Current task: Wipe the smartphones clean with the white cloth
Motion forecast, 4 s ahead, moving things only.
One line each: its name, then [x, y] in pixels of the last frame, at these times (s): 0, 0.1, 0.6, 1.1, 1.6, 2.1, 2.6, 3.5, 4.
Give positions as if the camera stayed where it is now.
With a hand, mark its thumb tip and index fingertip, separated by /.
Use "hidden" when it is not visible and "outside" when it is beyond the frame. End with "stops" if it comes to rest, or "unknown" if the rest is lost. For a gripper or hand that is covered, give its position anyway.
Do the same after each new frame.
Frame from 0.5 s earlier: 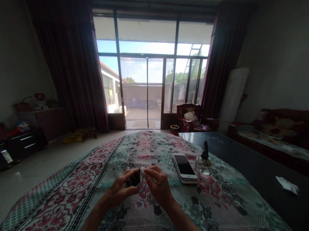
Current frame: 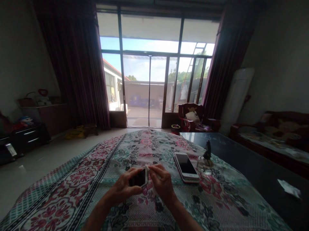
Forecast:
white smartphone: [137, 178] [135, 177] [139, 179] [128, 172] [132, 183] [136, 187] [132, 179] [134, 179] [135, 180]
white cloth: [147, 169] [145, 170] [148, 169] [142, 174] [145, 173] [145, 173] [145, 172] [143, 173] [143, 175]
left hand: [141, 189]/[146, 171] [139, 186]/[144, 170] [143, 191]/[148, 172] [135, 177]/[131, 167] [127, 172]/[123, 166] [129, 197]/[143, 174] [135, 188]/[139, 171] [139, 188]/[143, 173] [141, 189]/[142, 175]
right hand: [150, 170]/[145, 169] [148, 172]/[143, 170] [151, 170]/[147, 169] [147, 175]/[142, 175] [150, 174]/[145, 172] [150, 174]/[145, 172] [149, 173]/[144, 171] [147, 175]/[142, 174] [147, 178]/[142, 175]

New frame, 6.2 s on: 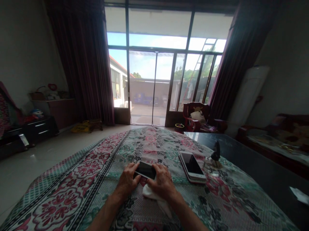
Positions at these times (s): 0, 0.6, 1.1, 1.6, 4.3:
white smartphone: [146, 171] [148, 170] [150, 166] [189, 157] [173, 161]
stack of smartphones: [192, 167] [192, 167] [192, 167] [192, 167] [171, 180]
left hand: [137, 174]/[140, 163] [139, 174]/[141, 163] [139, 173]/[138, 161] [139, 174]/[140, 165] [169, 157]/[170, 158]
right hand: [150, 179]/[151, 166] [151, 178]/[151, 166] [155, 176]/[155, 165] [190, 162]/[192, 157] [178, 165]/[179, 163]

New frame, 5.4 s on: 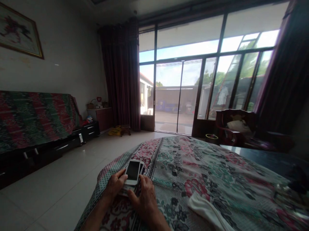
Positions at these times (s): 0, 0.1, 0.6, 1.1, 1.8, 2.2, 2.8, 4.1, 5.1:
white smartphone: [132, 171] [132, 171] [133, 172] [134, 172] [135, 173] [135, 173] [140, 177] stops
stack of smartphones: [133, 180] [133, 180] [136, 177] [135, 179] [137, 178] [138, 179] [143, 189] stops
white cloth: [208, 210] [208, 210] [208, 210] [208, 210] [208, 210] [208, 210] [199, 206] [206, 216] [207, 208]
right hand: [132, 191]/[137, 176] [130, 194]/[137, 176] [130, 197]/[140, 176] [133, 195]/[139, 174] [136, 197]/[140, 173] [130, 201]/[141, 173] [208, 212]/[204, 194] [229, 224]/[214, 215] [235, 209]/[223, 205]

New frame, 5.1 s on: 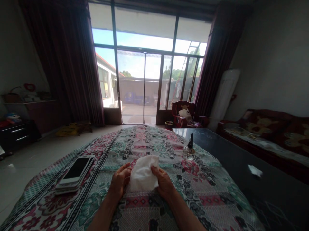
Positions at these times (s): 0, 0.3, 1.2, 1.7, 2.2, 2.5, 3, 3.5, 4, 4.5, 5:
white cloth: [144, 174] [150, 179] [147, 181] [146, 176] [144, 173] [144, 175] [144, 174] [147, 167] [144, 171] [141, 171] [145, 165]
left hand: [132, 170]/[132, 164] [150, 179]/[149, 176] [130, 162]/[131, 165] [134, 163]/[135, 166] [138, 168]/[138, 164] [136, 165]/[135, 165] [136, 165]/[133, 170] [127, 162]/[127, 163] unknown

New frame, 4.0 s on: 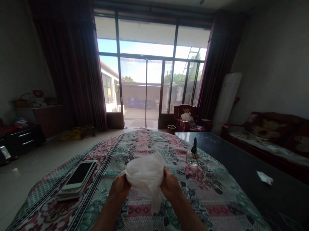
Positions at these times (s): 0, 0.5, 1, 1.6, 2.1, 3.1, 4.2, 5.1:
white cloth: [146, 176] [144, 177] [147, 171] [147, 179] [149, 183] [155, 189] [154, 189] [153, 182]

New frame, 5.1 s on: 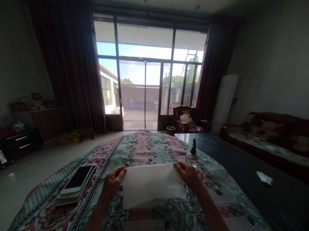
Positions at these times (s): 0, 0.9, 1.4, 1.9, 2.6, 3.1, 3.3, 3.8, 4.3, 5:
white cloth: [153, 184] [151, 191] [150, 190] [147, 194] [147, 193] [145, 195] [143, 195] [147, 192] stops
left hand: [127, 169]/[127, 168] [127, 174]/[128, 176] [124, 174]/[124, 180] [124, 175]/[125, 179] [124, 174]/[125, 178] [122, 174]/[123, 178] [121, 174]/[122, 178] [123, 175]/[122, 182] unknown
right hand: [175, 163]/[173, 167] [172, 168]/[169, 168] [173, 177]/[169, 171] [171, 176]/[167, 172] [173, 174]/[172, 173] [176, 179]/[172, 179] [176, 178]/[172, 177] [176, 173]/[176, 170] [176, 171]/[173, 170] [171, 174]/[171, 172]

